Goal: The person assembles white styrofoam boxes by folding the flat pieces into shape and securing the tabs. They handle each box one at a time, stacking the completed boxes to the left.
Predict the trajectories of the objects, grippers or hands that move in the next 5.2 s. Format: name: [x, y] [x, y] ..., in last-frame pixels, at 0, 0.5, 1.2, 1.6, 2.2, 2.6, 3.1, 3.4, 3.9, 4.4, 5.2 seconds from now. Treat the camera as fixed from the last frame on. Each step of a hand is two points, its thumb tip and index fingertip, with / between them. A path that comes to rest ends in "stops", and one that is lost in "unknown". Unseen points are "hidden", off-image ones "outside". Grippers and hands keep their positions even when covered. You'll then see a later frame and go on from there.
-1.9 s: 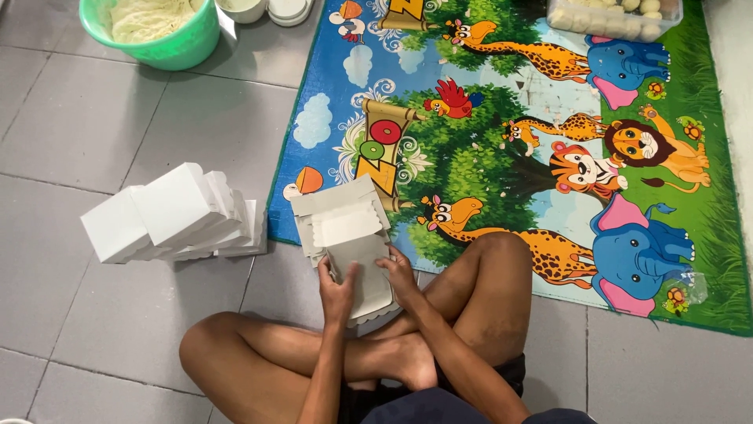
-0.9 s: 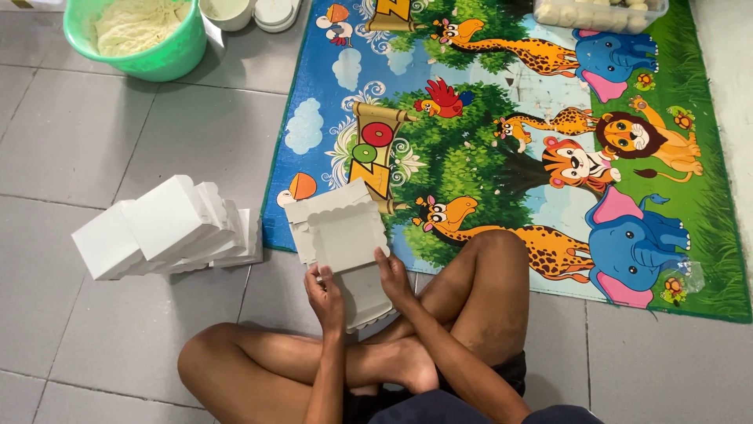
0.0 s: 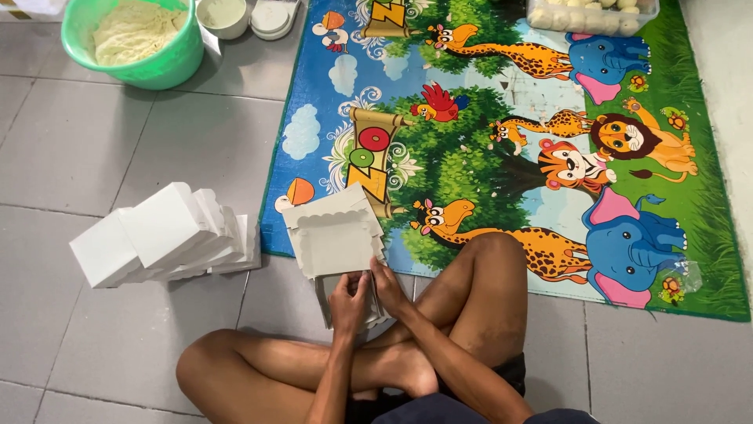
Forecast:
white clamshell box with scalloped edges: [344, 272] [328, 273] [337, 273] [337, 270] [336, 273] [336, 273] [335, 273] [334, 272] [338, 278] [342, 270] [368, 288]
left hand: [367, 273]/[364, 276] [344, 269]/[343, 267] [356, 277]/[356, 270] [355, 277]/[355, 268] [356, 279]/[354, 271] [361, 279]/[359, 272] [355, 278]/[357, 277] [353, 276]/[357, 276] [365, 286]/[370, 284] [362, 285]/[355, 281] [341, 244]/[357, 263]
right hand: [375, 254]/[360, 273] [359, 268]/[363, 268] [367, 268]/[368, 276] [362, 267]/[370, 278] [360, 269]/[369, 278] [361, 269]/[369, 280] [359, 274]/[367, 280] [360, 272]/[364, 276] [358, 280]/[365, 264] [356, 283]/[360, 277] [387, 285]/[381, 280]

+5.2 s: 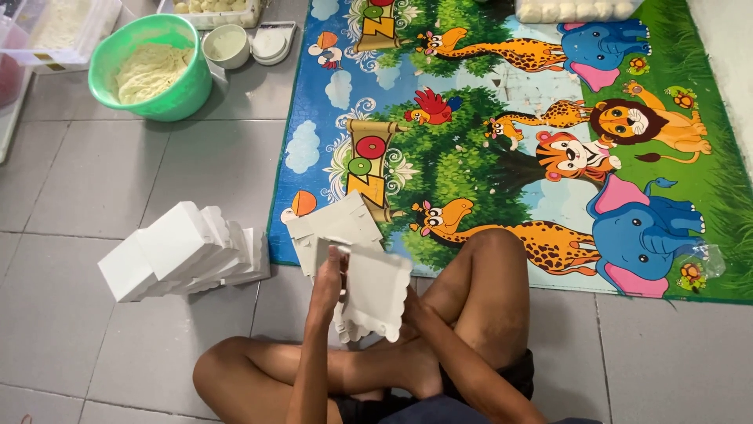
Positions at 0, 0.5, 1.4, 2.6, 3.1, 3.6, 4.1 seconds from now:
white clamshell box with scalloped edges: [365, 289] [353, 286] [342, 284] [348, 290] [347, 292] [356, 289] [387, 241]
left hand: [335, 247]/[353, 264] [367, 272]/[364, 264] [356, 264]/[357, 273] [359, 277]/[360, 273] [363, 278]/[361, 273] [358, 274]/[356, 268] [366, 294]/[355, 264]
right hand: [383, 285]/[378, 281] [379, 263]/[372, 256] [363, 266]/[367, 269] [366, 270]/[371, 271] [365, 279]/[368, 279] [375, 272]/[378, 261] [399, 251]/[409, 235]

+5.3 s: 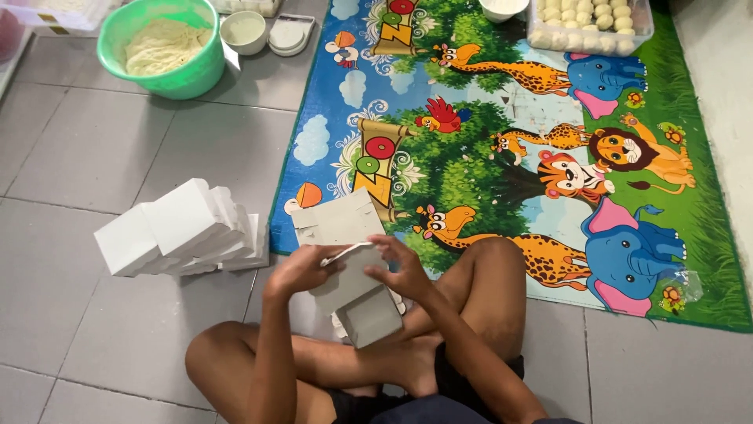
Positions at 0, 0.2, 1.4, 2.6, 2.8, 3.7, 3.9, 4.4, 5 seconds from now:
white clamshell box with scalloped edges: [359, 291] [356, 284] [366, 276] [357, 275] [357, 277] [338, 285] stops
left hand: [340, 264]/[353, 246] [329, 249]/[321, 236] [335, 258]/[330, 246] [335, 269]/[329, 263] [371, 279]/[363, 272] [352, 273]/[349, 268] [358, 275]/[352, 273] [362, 273]/[360, 271] [357, 275]/[358, 276]
right hand: [364, 270]/[370, 237] [369, 240]/[371, 234] [379, 242]/[390, 230] [385, 261]/[377, 244] [379, 266]/[373, 248] [367, 271]/[364, 259] [368, 268]/[368, 262] [368, 270]/[369, 271] [364, 275]/[365, 273]

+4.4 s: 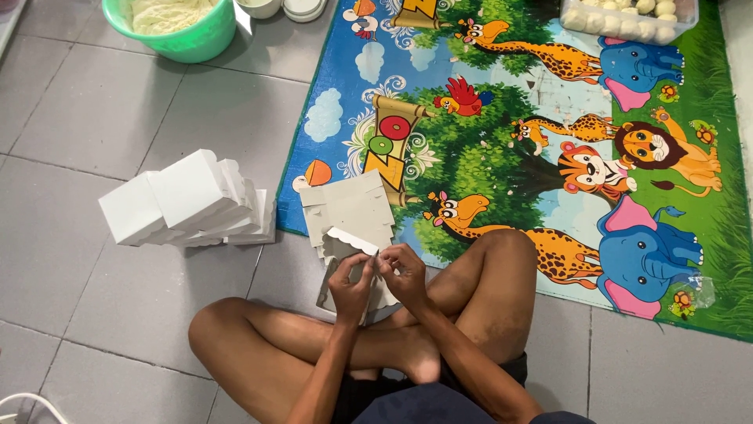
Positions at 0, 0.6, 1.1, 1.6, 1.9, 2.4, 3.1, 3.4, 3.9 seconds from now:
left hand: [371, 259]/[369, 257] [366, 261]/[367, 261] [368, 260]/[368, 258] [366, 258]/[369, 261] [368, 259]/[369, 263] [362, 259]/[364, 265] [391, 278]/[387, 258] [390, 269]/[377, 265] [401, 284]/[396, 285]
right hand: [377, 257]/[379, 258] [373, 261]/[374, 259] [375, 260]/[374, 258] [375, 260]/[375, 259] [377, 259]/[376, 258] [371, 265]/[375, 262] [380, 259]/[387, 238] [395, 252]/[384, 254] [403, 236]/[398, 225]

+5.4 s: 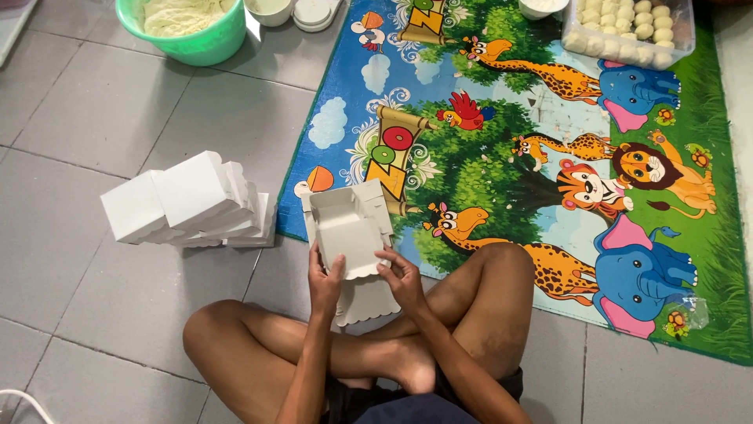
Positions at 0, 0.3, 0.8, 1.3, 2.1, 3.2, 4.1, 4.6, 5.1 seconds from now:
left hand: [346, 257]/[320, 237] [354, 263]/[341, 245] [387, 281]/[377, 280] [366, 270]/[362, 277] [373, 282]/[365, 278] [369, 265]/[370, 263] [368, 271]/[364, 252] [371, 270]/[364, 255] [371, 271]/[367, 260]
right hand: [378, 265]/[377, 250] [378, 264]/[377, 252] [383, 266]/[378, 256] [378, 268]/[378, 260] [376, 270]/[377, 270] [373, 263]/[375, 268] [372, 259]/[375, 260] [372, 266]/[375, 266] [373, 270]/[376, 269]

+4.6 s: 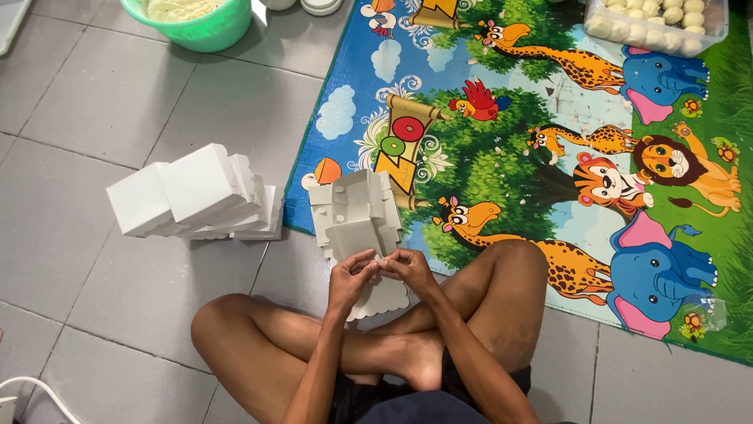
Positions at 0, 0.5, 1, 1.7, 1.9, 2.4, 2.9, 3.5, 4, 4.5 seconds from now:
white clamshell box with scalloped edges: [354, 224] [355, 227] [356, 225] [356, 227] [356, 229] [362, 249] [378, 273] [375, 263] stops
left hand: [378, 265]/[372, 250] [378, 267]/[374, 254] [378, 266]/[376, 256] [378, 267]/[379, 255] [377, 270]/[375, 251] [354, 242]/[360, 244] [344, 246]/[339, 231] [338, 257]/[346, 241] [341, 257]/[331, 251] [342, 257]/[338, 249]
right hand: [379, 261]/[382, 261] [381, 265]/[383, 264] [381, 264]/[383, 262] [377, 267]/[380, 265] [379, 272]/[383, 268] [395, 290]/[382, 243] [396, 255]/[385, 253] [394, 254]/[394, 233] [406, 242]/[397, 239] [404, 245]/[396, 243]

